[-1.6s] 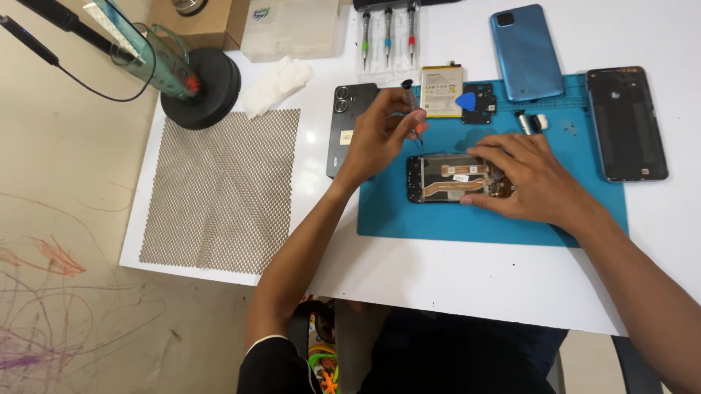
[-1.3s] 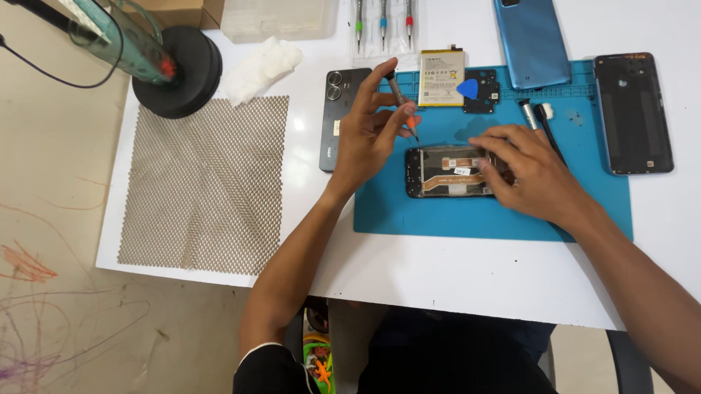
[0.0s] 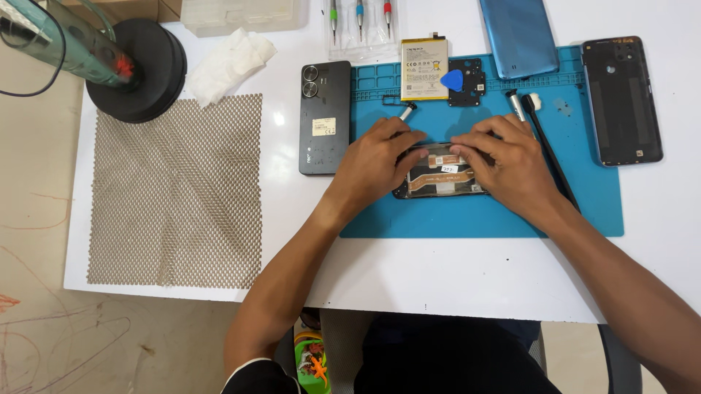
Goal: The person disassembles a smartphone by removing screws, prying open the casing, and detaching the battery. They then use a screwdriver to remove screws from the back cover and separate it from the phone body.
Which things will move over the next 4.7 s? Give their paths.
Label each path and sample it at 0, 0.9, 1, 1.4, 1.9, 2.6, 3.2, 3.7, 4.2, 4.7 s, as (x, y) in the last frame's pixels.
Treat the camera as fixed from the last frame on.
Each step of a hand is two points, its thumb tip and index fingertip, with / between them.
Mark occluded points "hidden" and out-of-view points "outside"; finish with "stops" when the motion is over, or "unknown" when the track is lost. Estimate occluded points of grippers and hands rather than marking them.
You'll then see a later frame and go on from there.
phone chassis with circuit board: (449, 171) (454, 170) (454, 170) (455, 169) (455, 169) (458, 170) (456, 166) (414, 108) (414, 112) (418, 115)
left hand: (425, 154)/(422, 139) (423, 165)/(419, 158) (426, 166)/(420, 159) (431, 179)/(421, 176) (431, 181)/(423, 178) (437, 187)/(438, 140) (434, 190)/(424, 158) (416, 143)/(399, 103) (422, 149)/(398, 100) (425, 144)/(401, 97)
right hand: (458, 154)/(457, 144) (468, 160)/(468, 155) (468, 160)/(468, 156) (470, 177)/(472, 170) (465, 185)/(470, 175) (468, 186)/(480, 154) (470, 173)/(512, 105) (517, 126)/(531, 97) (503, 132)/(506, 126) (467, 94)/(475, 66)

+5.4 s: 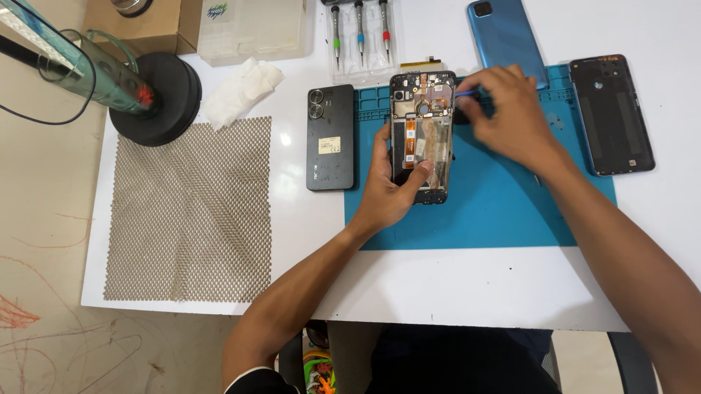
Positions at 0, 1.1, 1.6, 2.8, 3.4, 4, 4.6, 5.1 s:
phone chassis with circuit board: (422, 137) (449, 158) (450, 160) (446, 159) (439, 144) (446, 144) (449, 143) (442, 137)
blue pry pick: (464, 94) (447, 128) (454, 126) (516, 84) (558, 114) stops
left hand: (428, 164)/(406, 118) (449, 188)/(426, 132) (450, 189)/(430, 132) (449, 189)/(430, 132) (442, 187)/(416, 121) (446, 188)/(422, 118) (447, 187)/(427, 117) (445, 182)/(419, 110)
right hand: (461, 107)/(462, 96) (453, 135)/(450, 122) (460, 127)/(458, 116) (525, 82)/(528, 69) (562, 109)/(561, 96) (457, 150)/(448, 123) (457, 148)/(466, 138) (472, 150)/(474, 138)

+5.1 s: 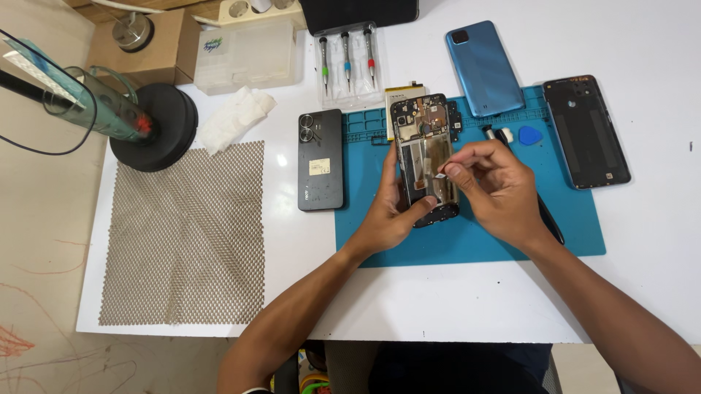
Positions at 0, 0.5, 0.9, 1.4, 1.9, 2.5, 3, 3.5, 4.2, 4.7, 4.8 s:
phone chassis with circuit board: (425, 160) (414, 153) (412, 151) (412, 151) (415, 151) (425, 145) (434, 137) (469, 125) (486, 114) (477, 118) (474, 118)
phone display panel with green sticker: hidden hidden hidden hidden hidden (403, 158) (407, 154) (403, 153) (345, 147) (360, 136) (369, 134)
left hand: (431, 202)/(402, 136) (388, 166)/(392, 131) (396, 169)/(391, 133) (401, 175)/(390, 133) (408, 180)/(392, 132) (398, 170)/(385, 130) (414, 184)/(377, 130) (389, 177)/(368, 130) (346, 155)/(321, 126) (363, 150)/(339, 119) (368, 151)/(349, 120)
right hand: (452, 171)/(453, 160) (408, 230)/(420, 182) (413, 217)/(418, 181) (420, 213)/(420, 184) (419, 213)/(424, 180) (438, 195)/(436, 171) (448, 186)/(451, 154) (454, 176)/(484, 126) (456, 164)/(494, 120) (450, 166)/(491, 119) (448, 167)/(496, 115)

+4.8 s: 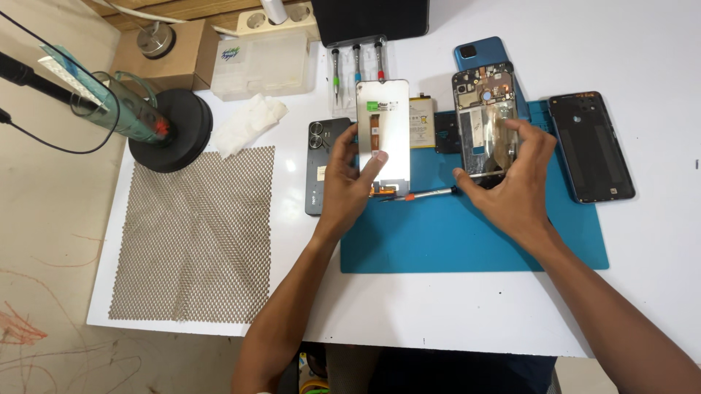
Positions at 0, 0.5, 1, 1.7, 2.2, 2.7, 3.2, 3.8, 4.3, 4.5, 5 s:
phone chassis with circuit board: (487, 125) (470, 143) (507, 123) stops
phone display panel with green sticker: (383, 138) (377, 139) (399, 165) (406, 170) (409, 172) (409, 172) (421, 175) (429, 172) (418, 173) stops
black toothbrush: (542, 197) (542, 197) (542, 197) (542, 197) (562, 218) (596, 187) (468, 153) (479, 146) (579, 123) (565, 145) (565, 159)
left hand: (382, 154)/(364, 124) (376, 153)/(367, 129) (416, 192)/(391, 154) (429, 192)/(404, 162) (432, 195)/(410, 170) (434, 195)/(399, 158) (439, 207)/(405, 158) (441, 204)/(409, 153) (437, 200)/(402, 151) (437, 201)/(401, 154) (431, 199)/(401, 144)
right hand: (460, 173)/(510, 123) (464, 199)/(503, 125) (487, 177)/(531, 118) (507, 149)/(557, 120) (561, 236)/(564, 203) (593, 204)/(577, 183) (478, 177)/(463, 148) (489, 166)/(474, 138) (581, 134)/(581, 123) (564, 155)/(569, 141) (517, 196)/(540, 200)

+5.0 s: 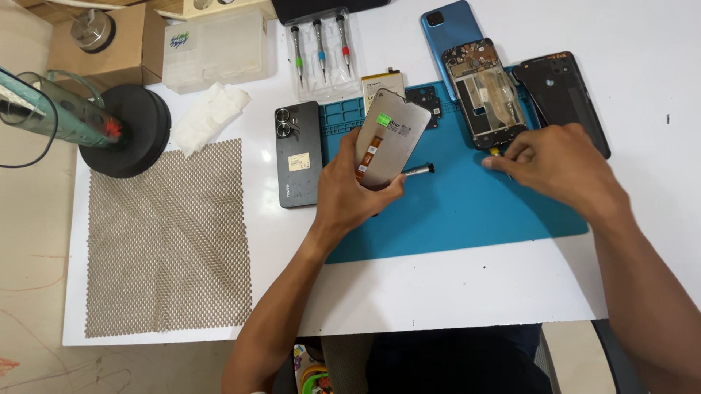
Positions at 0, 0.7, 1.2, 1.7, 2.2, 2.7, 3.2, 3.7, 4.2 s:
phone chassis with circuit board: (484, 93) (484, 93) (484, 93) (484, 93) (472, 81) stops
phone display panel with green sticker: (387, 148) (403, 176) (388, 163) (396, 182) (396, 184) (396, 187) stops
yellow-banded screwdriver: (494, 152) (489, 146) (485, 150) (469, 139) (462, 143) (459, 161) (454, 163) (456, 162) (460, 165)
left hand: (405, 178)/(368, 124) (407, 214)/(397, 161) (393, 197)/(372, 130) (405, 220)/(386, 160) (405, 225)/(386, 163) (410, 209)/(387, 165) (413, 196)/(399, 153) stops
right hand: (493, 165)/(515, 166) (493, 174)/(494, 174) (453, 154)/(458, 149) (436, 121)/(448, 132) (434, 134)/(445, 135) (434, 163)/(443, 155) (430, 166)/(443, 160) stops

